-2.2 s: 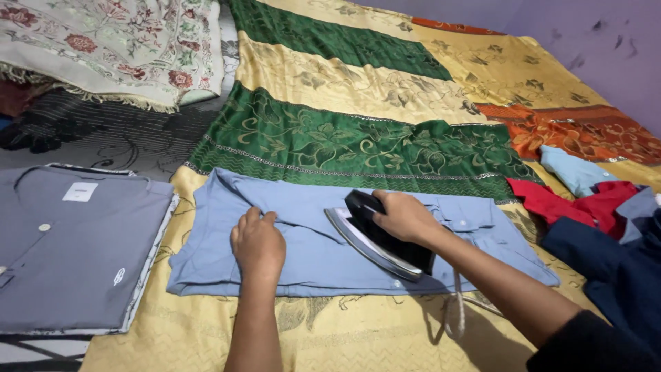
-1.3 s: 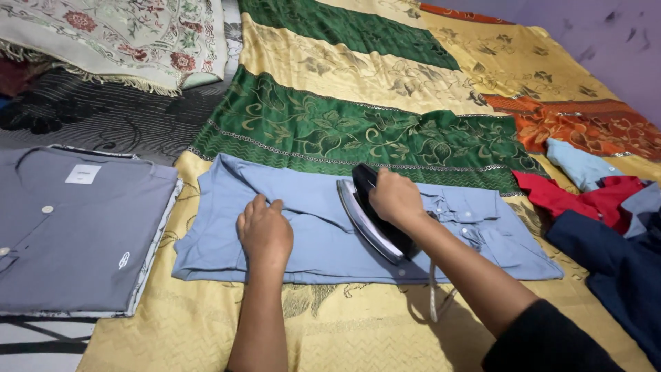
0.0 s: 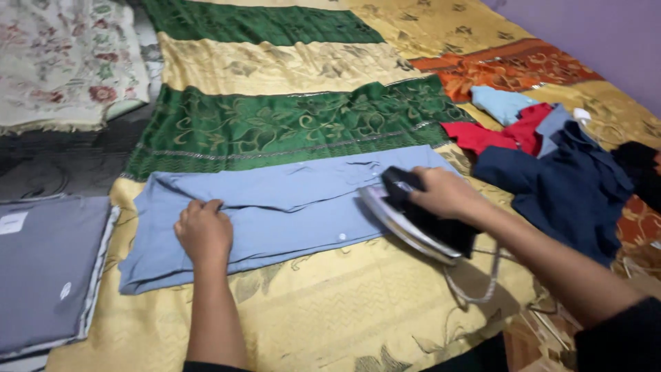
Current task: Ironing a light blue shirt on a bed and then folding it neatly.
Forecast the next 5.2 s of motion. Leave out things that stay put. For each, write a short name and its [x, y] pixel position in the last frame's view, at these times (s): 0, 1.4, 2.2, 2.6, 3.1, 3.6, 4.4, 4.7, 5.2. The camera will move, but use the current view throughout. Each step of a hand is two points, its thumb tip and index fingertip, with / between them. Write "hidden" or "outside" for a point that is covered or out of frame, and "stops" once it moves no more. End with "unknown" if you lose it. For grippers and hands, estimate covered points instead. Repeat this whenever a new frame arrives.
black corded clothes iron: [421, 215] [513, 199] stops
light blue button-up shirt: [294, 213] [294, 213] [294, 213] [294, 213] [293, 211] [297, 216] [327, 208] [305, 206] [282, 214]
left hand: [218, 214]/[219, 203] [255, 203]/[251, 191] [404, 221]/[396, 189] [443, 213]/[437, 179] [440, 194]/[442, 170] [460, 198]/[449, 170] [440, 171]/[422, 153] [357, 153]/[362, 139] [299, 200]/[314, 184]
right hand: [413, 196]/[413, 178] [472, 224]/[458, 224] [471, 209]/[469, 217] [471, 208]/[455, 207] [440, 190]/[426, 179] [427, 184]/[412, 175] [440, 168]/[420, 161] [360, 146]/[350, 139] [310, 187]/[313, 175]

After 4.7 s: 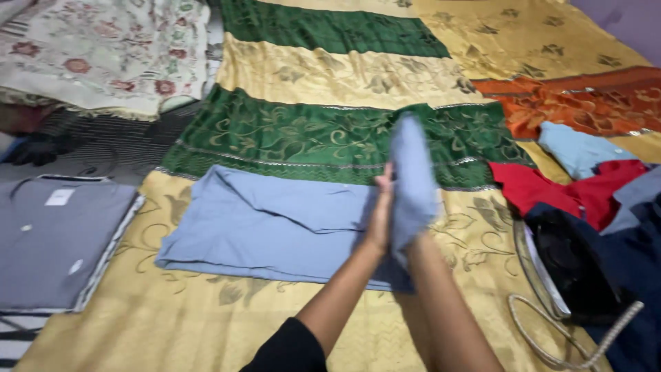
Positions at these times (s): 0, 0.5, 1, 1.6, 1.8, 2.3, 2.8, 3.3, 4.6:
black corded clothes iron: [568, 267] [568, 267] [568, 267] [568, 267] [568, 267] [568, 267] [561, 249] [543, 244] [397, 201]
light blue button-up shirt: [315, 227] [299, 226] [294, 223] stops
left hand: [381, 179]/[393, 162] [325, 210]/[344, 196] [288, 211]/[294, 201] [345, 227]/[327, 202] [345, 226]/[326, 202] [343, 232]/[324, 205] [358, 243]/[346, 212] [346, 232]/[333, 212] [347, 243]/[331, 215]
right hand: [390, 168]/[383, 157] [332, 203]/[339, 189] [337, 203]/[346, 183] [361, 215]/[374, 190] [355, 236]/[370, 209] [395, 269]/[412, 251] [561, 220]/[589, 205] [543, 220]/[561, 214] [386, 175]/[402, 165]

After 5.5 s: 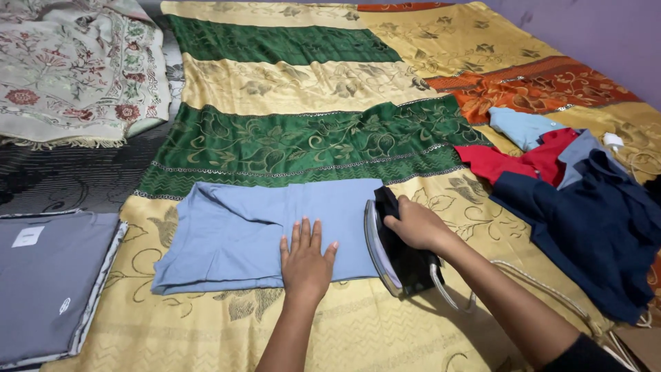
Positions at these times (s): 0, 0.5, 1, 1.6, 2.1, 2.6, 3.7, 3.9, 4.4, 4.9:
black corded clothes iron: [400, 245] [381, 201] [387, 212] [388, 235] [353, 205] [352, 213] [334, 198] [334, 197] [358, 249] [381, 260]
left hand: [335, 244]/[315, 219] [336, 243]/[315, 219] [334, 244]/[314, 219] [335, 244]/[313, 218] [335, 244]/[312, 218] [318, 245]/[305, 219] [312, 254]/[297, 219] [310, 254]/[297, 220] [308, 253]/[299, 220] [291, 238]/[296, 217]
right hand: [388, 219]/[401, 209] [370, 175]/[384, 174] [377, 189]/[394, 189] [380, 210]/[385, 202] [339, 183]/[345, 178] [339, 184]/[355, 189] [321, 172]/[332, 173] [321, 170]/[334, 173] [348, 231]/[353, 215] [382, 249]/[369, 226]

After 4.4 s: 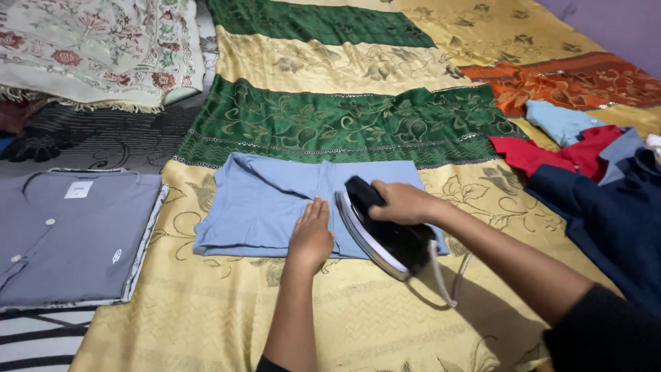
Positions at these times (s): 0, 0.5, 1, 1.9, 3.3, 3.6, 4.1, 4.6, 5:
black corded clothes iron: [383, 229] [406, 241] [368, 236] [437, 226] [400, 185] [437, 200] [418, 186] [436, 207] [440, 236]
left hand: [330, 231]/[323, 199] [315, 215]/[320, 195] [289, 197]/[294, 189] [338, 237]/[328, 195] [339, 238]/[331, 205] stops
right hand: [373, 212]/[378, 197] [408, 231]/[395, 208] [362, 225]/[357, 205] [434, 209]/[433, 188] [393, 165]/[395, 155] [432, 176]/[443, 169] [415, 160]/[422, 164] [428, 179]/[442, 189] [424, 198]/[439, 214]

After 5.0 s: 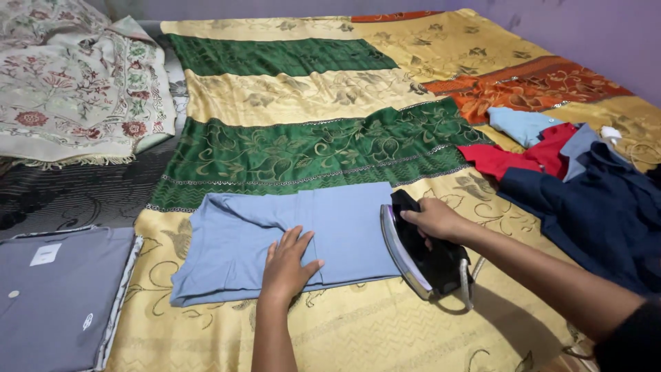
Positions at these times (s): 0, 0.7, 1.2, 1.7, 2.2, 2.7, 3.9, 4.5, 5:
black corded clothes iron: [422, 249] [385, 202] [399, 228] [414, 262] [354, 220] [360, 223] [401, 205] [415, 226] [427, 244]
right hand: [402, 213]/[418, 227] [370, 172]/[379, 183] [383, 195]/[398, 211] [391, 231]/[400, 239] [334, 194]/[348, 205] [339, 197]/[355, 207] [386, 176]/[400, 190] [400, 194]/[413, 208] [409, 212]/[427, 227]

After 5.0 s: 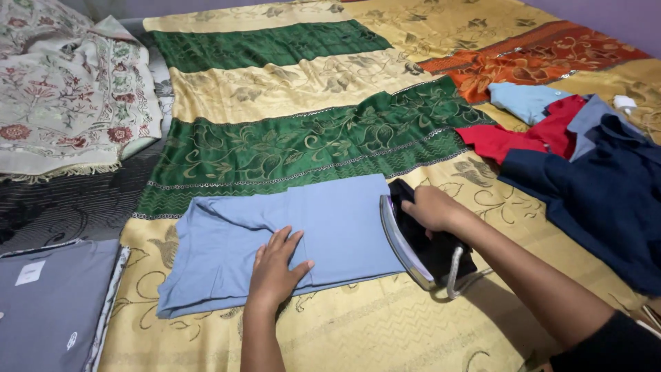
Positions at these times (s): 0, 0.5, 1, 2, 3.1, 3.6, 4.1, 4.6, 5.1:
black corded clothes iron: [423, 238] [398, 192] [453, 210] [519, 218] stops
light blue button-up shirt: [288, 244] [288, 244] [288, 244] [288, 244] [315, 241] [313, 235] [306, 238] stops
left hand: [312, 265]/[299, 232] [310, 261]/[299, 230] [309, 265]/[297, 233] [348, 251]/[320, 226] [349, 232]/[342, 223] [253, 227]/[277, 229] [269, 232]/[269, 212] [256, 236]/[245, 228] [254, 242]/[240, 238]
right hand: [404, 205]/[424, 219] [386, 161]/[398, 176] [434, 178]/[449, 189] [392, 214]/[406, 219] [355, 189]/[363, 165] [259, 235]/[273, 214] [314, 219]/[319, 197] [314, 232]/[323, 209] [311, 236]/[320, 209]

